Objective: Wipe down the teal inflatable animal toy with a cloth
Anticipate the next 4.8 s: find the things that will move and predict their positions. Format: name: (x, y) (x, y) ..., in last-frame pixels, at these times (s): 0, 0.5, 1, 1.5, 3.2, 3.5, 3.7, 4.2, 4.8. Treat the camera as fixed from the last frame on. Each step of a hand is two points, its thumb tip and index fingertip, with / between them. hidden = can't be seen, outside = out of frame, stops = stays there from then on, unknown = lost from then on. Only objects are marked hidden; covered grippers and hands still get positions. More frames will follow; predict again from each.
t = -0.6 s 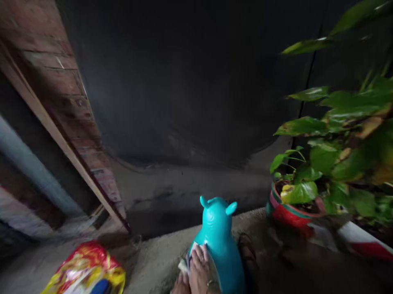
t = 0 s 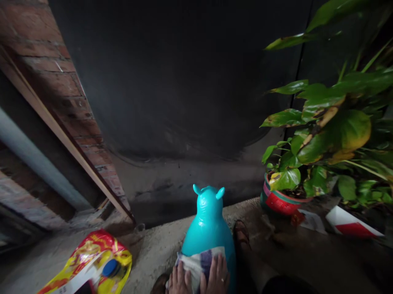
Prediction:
white and purple striped cloth: (199, 267) (202, 249) (203, 257) (203, 262) (192, 250) (192, 245) (194, 248) (195, 267) (191, 244)
left hand: (183, 272)/(180, 263) (191, 246)/(187, 236) (190, 260)/(188, 248) (189, 266)/(188, 253) (188, 250)/(189, 240) (189, 251)/(190, 243) (188, 260)/(192, 248) (188, 274)/(187, 259) (184, 244)/(185, 241)
right hand: (202, 271)/(216, 257) (209, 236)/(219, 222) (210, 256)/(224, 246) (215, 256)/(232, 249) (191, 240)/(189, 228) (186, 241)/(186, 230) (192, 245)/(190, 234) (202, 284)/(202, 265) (184, 240)/(184, 229)

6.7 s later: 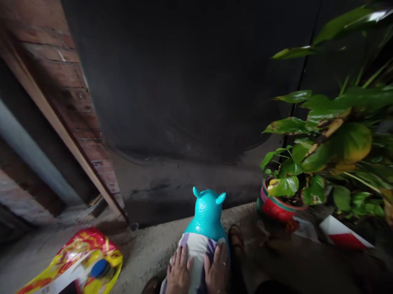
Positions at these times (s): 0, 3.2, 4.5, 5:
white and purple striped cloth: (197, 261) (195, 273) (187, 264) (193, 269)
left hand: (187, 260)/(185, 247) (187, 277)/(185, 260) unknown
right hand: (207, 255)/(220, 245) (201, 288)/(212, 270) (186, 266)/(188, 253) (197, 271)/(211, 257)

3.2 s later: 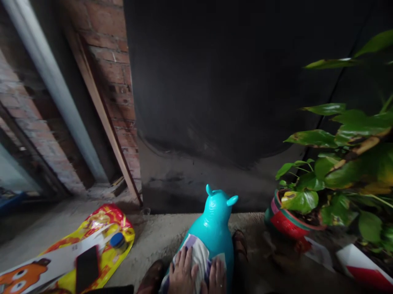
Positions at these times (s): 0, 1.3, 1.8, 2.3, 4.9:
white and purple striped cloth: (199, 264) (191, 254) (196, 260) (201, 244) (197, 256)
right hand: (202, 279)/(215, 265) (191, 256)/(193, 244) (201, 263)/(215, 252) (210, 235)/(221, 224) (204, 255)/(217, 245)

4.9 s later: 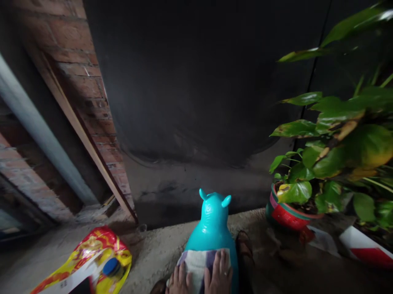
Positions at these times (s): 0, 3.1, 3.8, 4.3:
white and purple striped cloth: (200, 270) (199, 269) (203, 260) (200, 278)
left hand: (183, 273)/(182, 262) (182, 275)/(181, 264) (191, 261)/(190, 250) (190, 282)/(189, 265)
right hand: (206, 267)/(219, 254) (205, 263)/(217, 248) (211, 251)/(222, 238) (207, 287)/(212, 266)

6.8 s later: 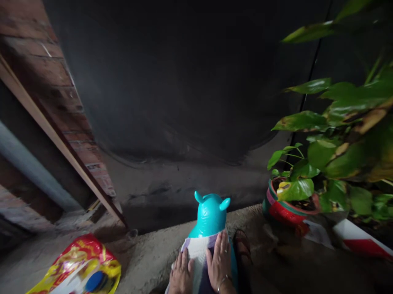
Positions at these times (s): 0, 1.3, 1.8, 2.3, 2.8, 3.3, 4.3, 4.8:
white and purple striped cloth: (200, 262) (185, 259) (190, 275) (195, 271) (200, 262) (199, 285) (185, 262) (190, 276)
right hand: (208, 249)/(220, 235) (178, 251)/(181, 240) (192, 286)/(195, 270) (204, 266)/(212, 248) (207, 251)/(218, 236) outside/(218, 278) (179, 253)/(182, 243) (193, 284)/(197, 267)

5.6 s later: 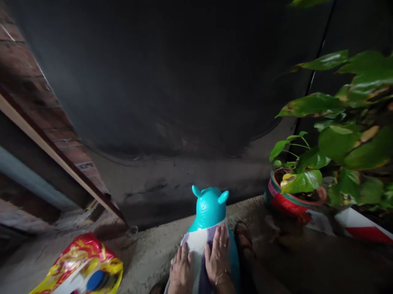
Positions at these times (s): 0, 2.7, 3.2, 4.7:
white and purple striped cloth: (199, 256) (194, 264) (198, 255) (182, 258)
left hand: (187, 254)/(184, 244) (179, 277)/(176, 265) (185, 255)/(182, 245) unknown
right hand: (206, 243)/(218, 229) (204, 261)/(216, 247) (206, 244)/(217, 229) (173, 255)/(176, 242)

